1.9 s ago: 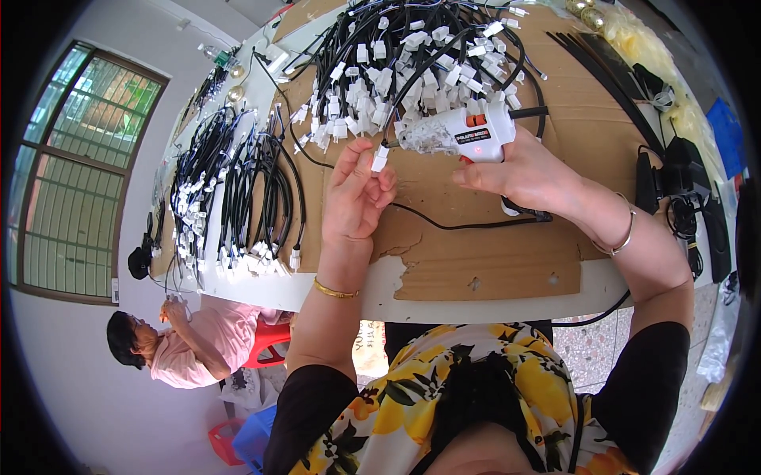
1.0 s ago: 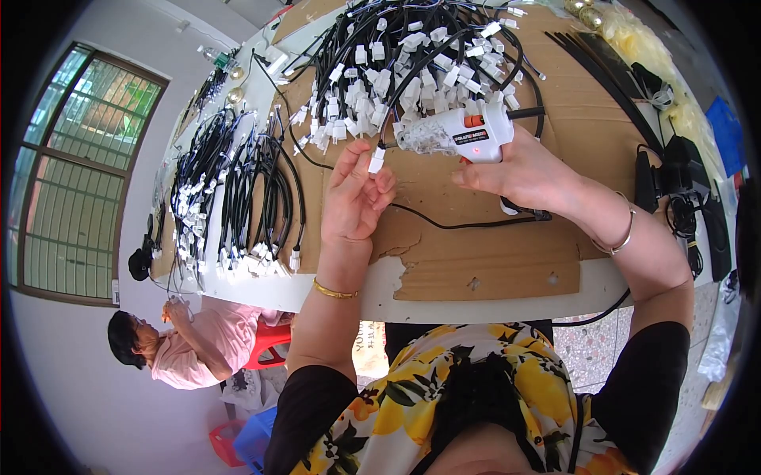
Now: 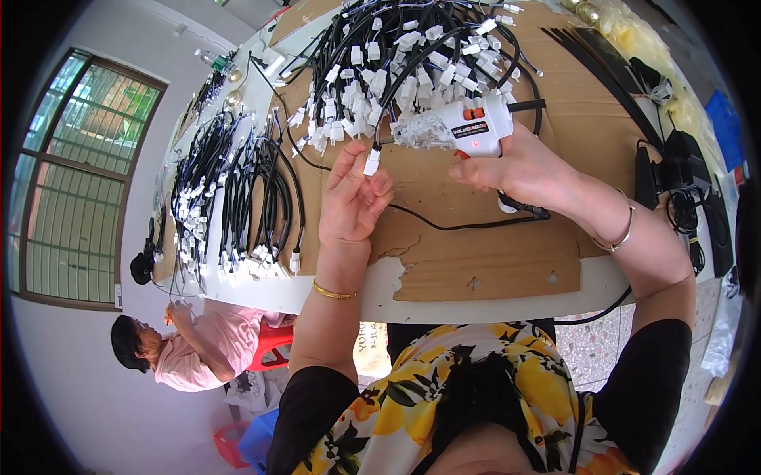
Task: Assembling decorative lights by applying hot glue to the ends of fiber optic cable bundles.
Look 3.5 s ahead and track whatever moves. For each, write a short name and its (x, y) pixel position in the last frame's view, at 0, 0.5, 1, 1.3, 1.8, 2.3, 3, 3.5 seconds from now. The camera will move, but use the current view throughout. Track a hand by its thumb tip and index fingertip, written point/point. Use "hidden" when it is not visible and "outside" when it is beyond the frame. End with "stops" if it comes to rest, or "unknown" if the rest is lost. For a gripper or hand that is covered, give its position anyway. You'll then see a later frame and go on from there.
left hand: (355, 158)/(364, 145) (361, 156)/(367, 145) (363, 157)/(366, 146) (365, 156)/(366, 146) (361, 156)/(367, 153) (371, 157)/(366, 151) (369, 158)/(375, 147) (363, 156)/(375, 148)

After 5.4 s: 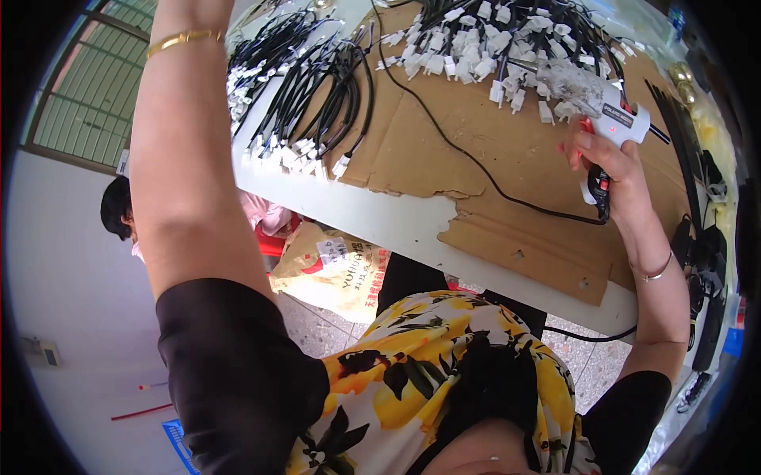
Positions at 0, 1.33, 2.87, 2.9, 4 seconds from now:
right hand: (584, 138)/(576, 133) (584, 143)/(579, 140) (588, 143)/(578, 153) (586, 140)/(575, 150) (570, 131)/(562, 143)

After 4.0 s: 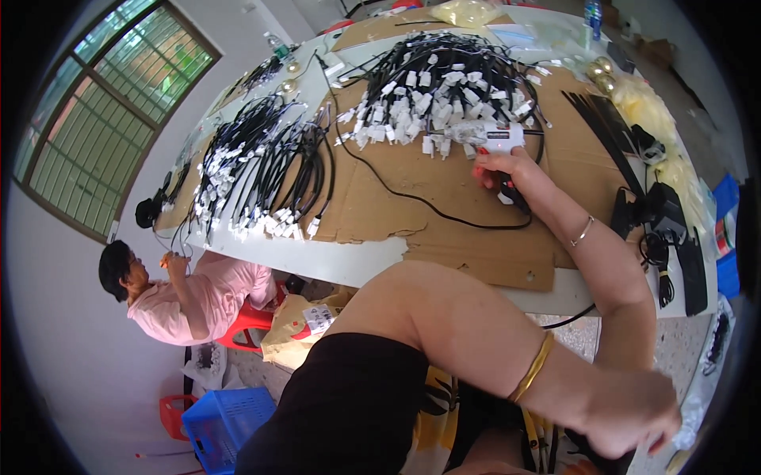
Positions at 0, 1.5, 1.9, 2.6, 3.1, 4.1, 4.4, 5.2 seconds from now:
white hot glue gun: (495, 139) (483, 134) (505, 106) (581, 105) (586, 134) (555, 90) (622, 84) (544, 94)
black cable with white connector: hidden hidden hidden hidden hidden (508, 24) (421, 14) (433, 89)
left hand: (637, 438)/(644, 443) (642, 418)/(638, 412) (567, 340)/(567, 321) (503, 91)/(502, 89) (553, 114)/(563, 106) outside outside (406, 138)/(395, 139)
right hand: (480, 158)/(479, 170) (471, 154)/(468, 163) (487, 129)/(481, 140) (555, 118)/(544, 118) (560, 147)/(579, 122) (518, 110)/(511, 102) (579, 95)/(555, 94) (515, 109)/(499, 116)

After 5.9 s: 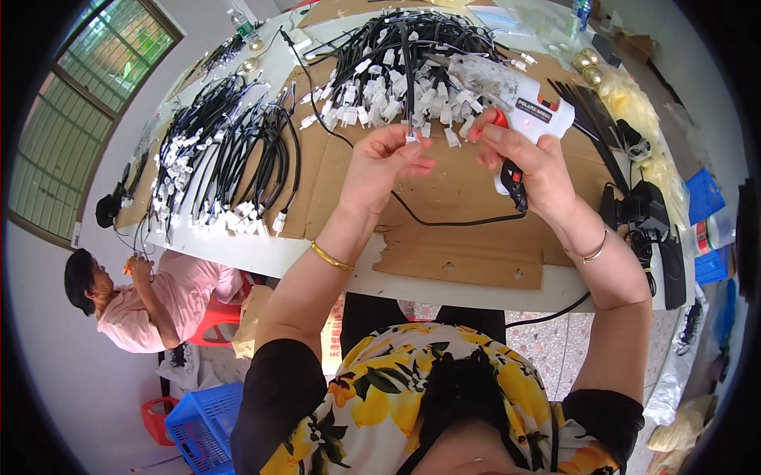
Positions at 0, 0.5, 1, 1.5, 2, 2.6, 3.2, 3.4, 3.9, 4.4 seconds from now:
white hot glue gun: (523, 104) (498, 159) (492, 168) (488, 170) (488, 166) stops
black cable with white connector: (408, 59) (413, 61) (411, 68) (410, 71) (412, 73) (415, 72) (401, 74) (404, 73) (405, 73) (411, 75)
left hand: (419, 144)/(420, 131) (412, 147)/(410, 132) (416, 153)/(413, 138) (417, 154)/(409, 141) (418, 155)/(403, 141) (415, 154)/(399, 138) (413, 158)/(403, 140) stops
right hand: (493, 133)/(481, 129) (477, 187)/(477, 177) (475, 197)/(472, 186) (469, 197)/(470, 184) (469, 195)/(475, 186) (472, 197)/(478, 184) (468, 196)/(474, 188) (466, 194)/(473, 185) (466, 195)/(474, 183) (469, 194)/(480, 185)

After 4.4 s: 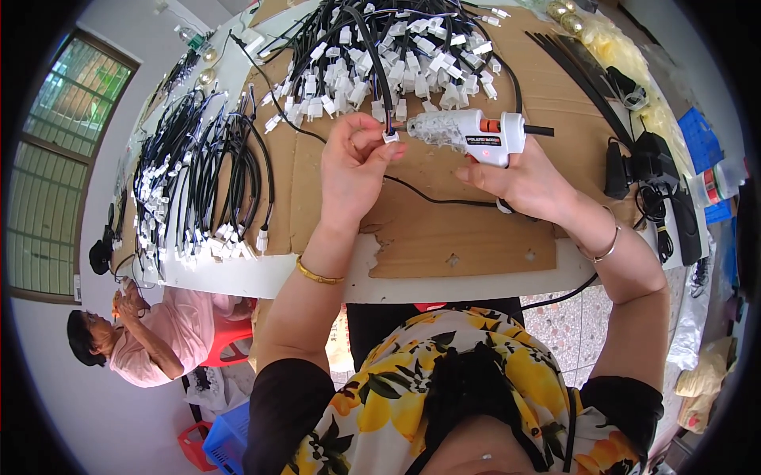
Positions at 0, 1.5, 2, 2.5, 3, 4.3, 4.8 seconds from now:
black cable with white connector: (372, 50) (391, 53) (385, 51) (384, 49) (393, 49) (394, 52) (398, 55)

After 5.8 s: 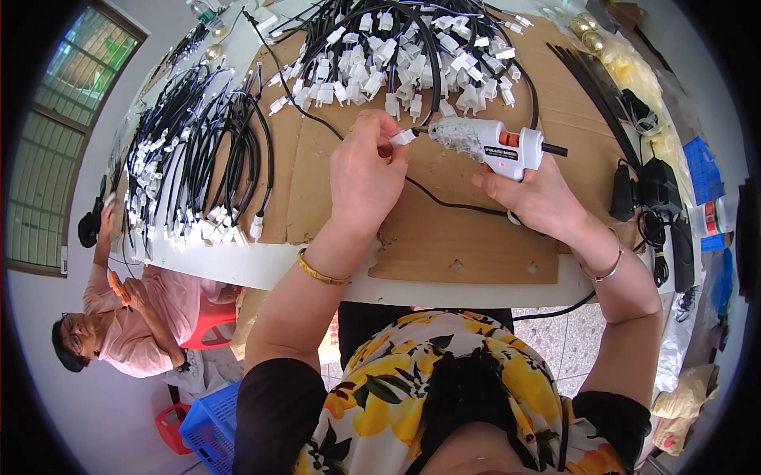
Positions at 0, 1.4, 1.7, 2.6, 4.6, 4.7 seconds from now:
white hot glue gun: (493, 145) (504, 139) (503, 141) (512, 140) (532, 144) (533, 141)
black cable with white connector: (432, 53) (425, 41) (418, 39) (415, 40) (433, 45) (429, 39)
left hand: (403, 144)/(387, 127) (403, 139)/(391, 121) (401, 138)/(392, 120) (406, 141)/(393, 117) (403, 128)/(383, 112) (395, 120)/(375, 106)
right hand: (481, 182)/(486, 171) (483, 178)/(489, 162) (482, 179)/(488, 164) (487, 179)/(494, 165) (508, 173)/(506, 165) (511, 172)/(507, 163)

